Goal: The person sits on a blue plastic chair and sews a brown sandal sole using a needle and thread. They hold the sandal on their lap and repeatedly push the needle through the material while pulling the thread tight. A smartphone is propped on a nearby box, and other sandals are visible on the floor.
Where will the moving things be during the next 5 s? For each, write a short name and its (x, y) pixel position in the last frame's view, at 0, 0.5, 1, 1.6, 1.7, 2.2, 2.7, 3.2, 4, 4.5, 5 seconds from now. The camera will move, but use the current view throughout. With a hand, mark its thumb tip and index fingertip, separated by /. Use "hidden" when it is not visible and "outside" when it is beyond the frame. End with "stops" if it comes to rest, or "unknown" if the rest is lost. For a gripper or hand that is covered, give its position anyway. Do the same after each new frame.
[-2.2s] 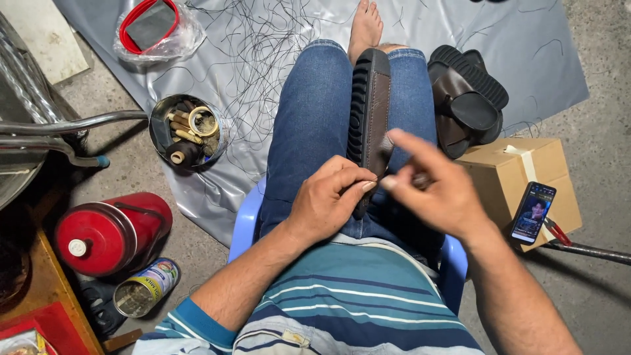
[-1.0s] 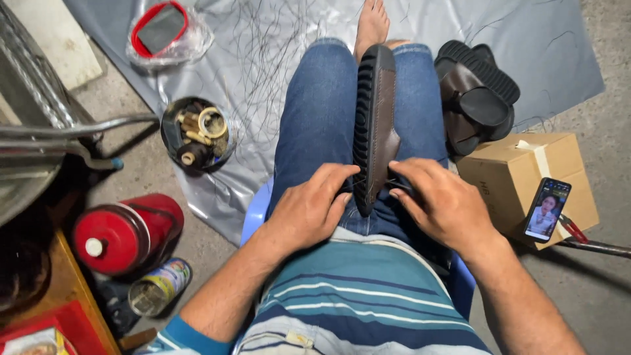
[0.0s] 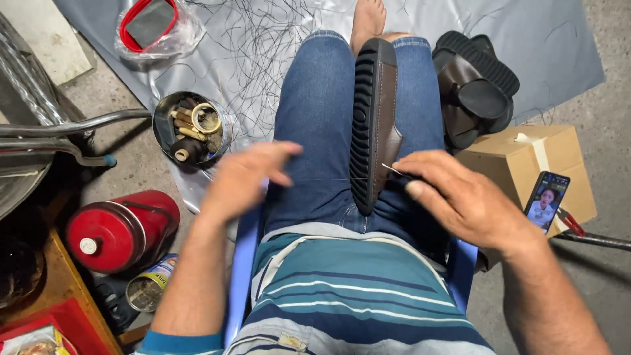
sewing awl needle: (398, 174) (379, 173) (376, 174) (372, 174) (373, 174) (369, 175) (391, 179) (414, 182) (414, 179) (414, 177) (395, 169)
black sewing thread: (357, 178) hidden hidden (358, 174) (352, 183) (359, 173) (406, 171) (388, 178) hidden hidden (358, 172)
left hand: (274, 158)/(292, 158) (362, 191)/(367, 143) (370, 190)/(374, 144) (355, 190)/(357, 169) (336, 199)/(338, 195) (348, 181)/(354, 166) (386, 196)/(387, 153) (374, 179)/(377, 173) (342, 190)/(351, 165) (362, 208)/(365, 156) (254, 134)/(259, 158)
right hand: (410, 191)/(394, 169) (412, 184)/(379, 169) (400, 193)/(383, 169) (392, 187)/(382, 177) (394, 188)/(384, 179) (391, 191)/(378, 174) (466, 186)/(428, 154) (404, 178)/(403, 182) (432, 175)/(432, 165) (392, 170)/(391, 169) (421, 186)/(397, 163)

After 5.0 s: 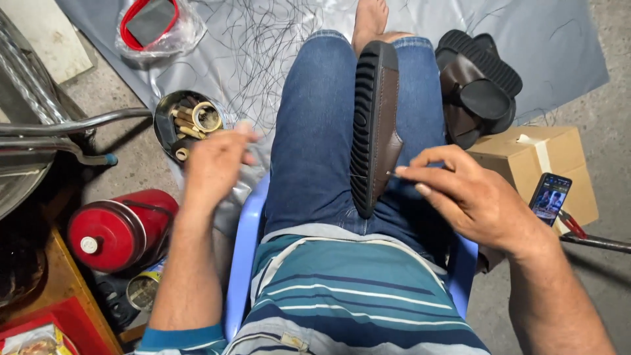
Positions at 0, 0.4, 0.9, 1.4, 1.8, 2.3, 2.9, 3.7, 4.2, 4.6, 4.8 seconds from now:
brown sandal with black sole: (376, 128) (375, 131) (378, 129) (377, 125) (375, 128) (376, 130) (389, 124) (394, 135) (393, 135) (394, 140) (398, 137)
sewing awl needle: (396, 175) (389, 175) (382, 175) (375, 175) (384, 175) (396, 175) (413, 174) (425, 184) (390, 189) (403, 189) (409, 189)
black sewing thread: (359, 177) hidden hidden hidden hidden hidden (398, 172) (390, 176) (367, 181) (411, 192) (380, 185)
left hand: (255, 138)/(260, 162) (358, 191)/(362, 145) (373, 196)/(375, 146) (374, 195)/(370, 143) (338, 210)/(343, 203) (349, 189)/(383, 159) (383, 183)/(391, 174) (373, 179)/(378, 172) (373, 205)/(379, 198) (365, 204)/(373, 196) (355, 197)/(363, 167)
right hand: (423, 192)/(398, 169) (410, 188)/(380, 171) (401, 194)/(384, 171) (390, 183)/(383, 174) (395, 187)/(382, 177) (409, 200)/(389, 181) (402, 182)/(400, 169) (407, 186)/(401, 184) (395, 200)/(394, 199) (576, 152)/(609, 124) (416, 195)/(418, 177)

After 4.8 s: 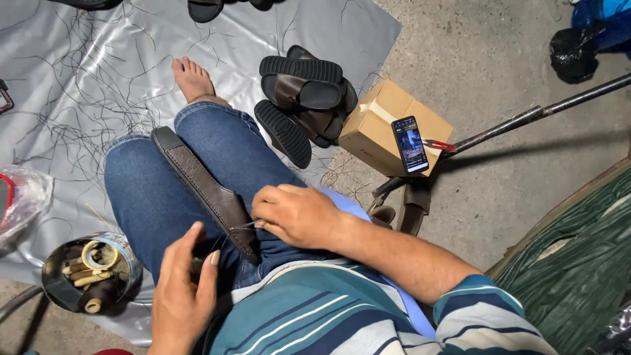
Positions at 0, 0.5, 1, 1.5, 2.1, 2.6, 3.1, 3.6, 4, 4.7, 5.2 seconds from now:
brown sandal with black sole: (207, 193) (207, 181) (219, 167) (201, 184) (205, 185) (204, 184) (202, 180) (196, 185) (195, 182) (201, 186) (200, 189)
sewing awl needle: (248, 226) (249, 200) (267, 193) (231, 211) hidden hidden (220, 218) hidden hidden hidden hidden
left hand: (213, 260)/(205, 230) (199, 272)/(190, 228) (186, 244)/(194, 227) (219, 238)/(207, 220) (227, 237)/(218, 225) (231, 240)/(216, 228) (238, 244)/(212, 226) (231, 251)/(205, 234) (227, 252)/(211, 233) (204, 243)/(192, 221) (230, 237)/(217, 208)
right hand: (257, 227)/(252, 210) (237, 204)/(234, 204) (264, 203)/(263, 204) (262, 199)/(233, 206) (262, 200)/(228, 208) (247, 208)/(225, 214) (240, 213)/(227, 213) (251, 211)/(226, 216) (229, 220)/(219, 218) (228, 224)/(215, 224) (287, 196)/(245, 187)

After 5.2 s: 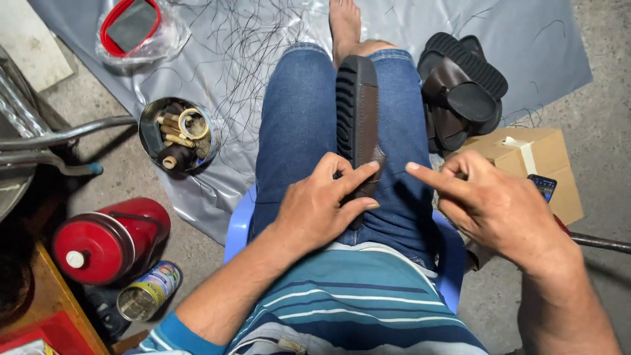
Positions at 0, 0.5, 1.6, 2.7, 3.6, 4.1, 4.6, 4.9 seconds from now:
brown sandal with black sole: (359, 138) (370, 141) (352, 147) (356, 138) (346, 135) (353, 131) (358, 136) (357, 135)
sewing awl needle: hidden (378, 195) (391, 175) hidden (354, 171) (369, 172) (386, 174) (396, 175)
black sewing thread: hidden (368, 194) hidden hidden (337, 191) (363, 183) (391, 174) (374, 175)
left hand: (371, 203)/(374, 169) (357, 202)/(361, 196) (345, 232)/(350, 187) (351, 197)/(349, 148) (317, 207)/(320, 205) (339, 189)/(351, 163) (376, 196)/(377, 163) (369, 182)/(371, 174)
right hand: (445, 200)/(413, 167) (381, 203)/(386, 205) (372, 170)/(371, 166) (398, 186)/(364, 169) (376, 183)/(362, 171) (378, 188)/(359, 172) (442, 189)/(404, 162) (385, 184)/(376, 167)

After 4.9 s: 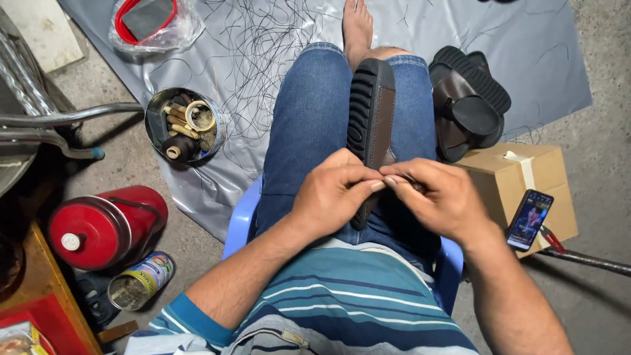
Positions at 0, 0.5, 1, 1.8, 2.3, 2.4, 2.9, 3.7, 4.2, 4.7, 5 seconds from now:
sewing awl needle: (406, 179) (389, 193) (398, 189) (415, 184) (399, 181) (395, 181) (380, 178) (374, 175) hidden hidden hidden
black sewing thread: (384, 178) (354, 181) (384, 192) hidden hidden hidden hidden hidden (368, 189) (397, 180) (413, 175)
left hand: (378, 186)/(381, 177) (364, 209)/(368, 204) (342, 200)/(351, 169) (345, 192)/(360, 173) (340, 183)/(346, 148) (361, 196)/(365, 149) (366, 198)/(368, 147) (370, 197)/(367, 146) (353, 196)/(361, 188) (344, 189)/(379, 159) (391, 196)/(394, 162)
right hand: (394, 188)/(387, 170) (389, 207)/(393, 203) (422, 187)/(427, 160) (398, 185)/(397, 178) (409, 185)/(381, 170) (410, 185)/(381, 170) (407, 187)/(381, 169) (384, 182)/(382, 173) (394, 182)/(378, 175) (426, 192)/(399, 167) (463, 189)/(427, 160)

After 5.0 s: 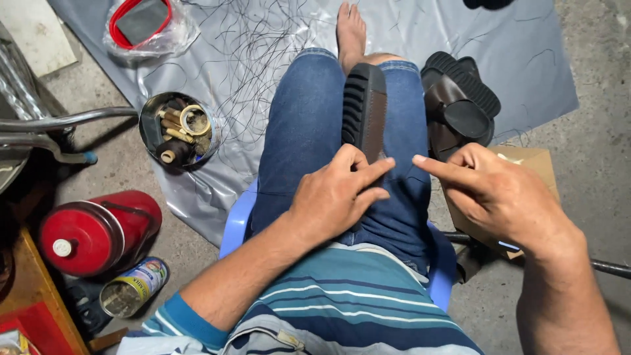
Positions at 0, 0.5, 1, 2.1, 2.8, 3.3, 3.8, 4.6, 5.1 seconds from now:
sewing awl needle: hidden (404, 198) hidden (397, 174) hidden hidden (370, 173) (364, 171) (360, 169)
black sewing thread: (404, 176) (370, 182) (343, 187) hidden hidden hidden hidden (340, 182) (345, 184)
left hand: (383, 197)/(386, 163) (359, 171)/(366, 160) (349, 208)/(356, 203) (341, 189)/(350, 167) (338, 188)/(341, 141) (360, 196)/(360, 144) (362, 197)/(358, 142) (361, 197)/(357, 142) (330, 192)/(334, 186)
right hand: (453, 188)/(418, 160) (382, 191)/(381, 195) (487, 138)/(482, 136) (375, 169)/(375, 167) (399, 184)/(369, 166) (395, 188)/(372, 167) (379, 178)/(371, 169) (388, 185)/(374, 172) (379, 182)/(369, 168)

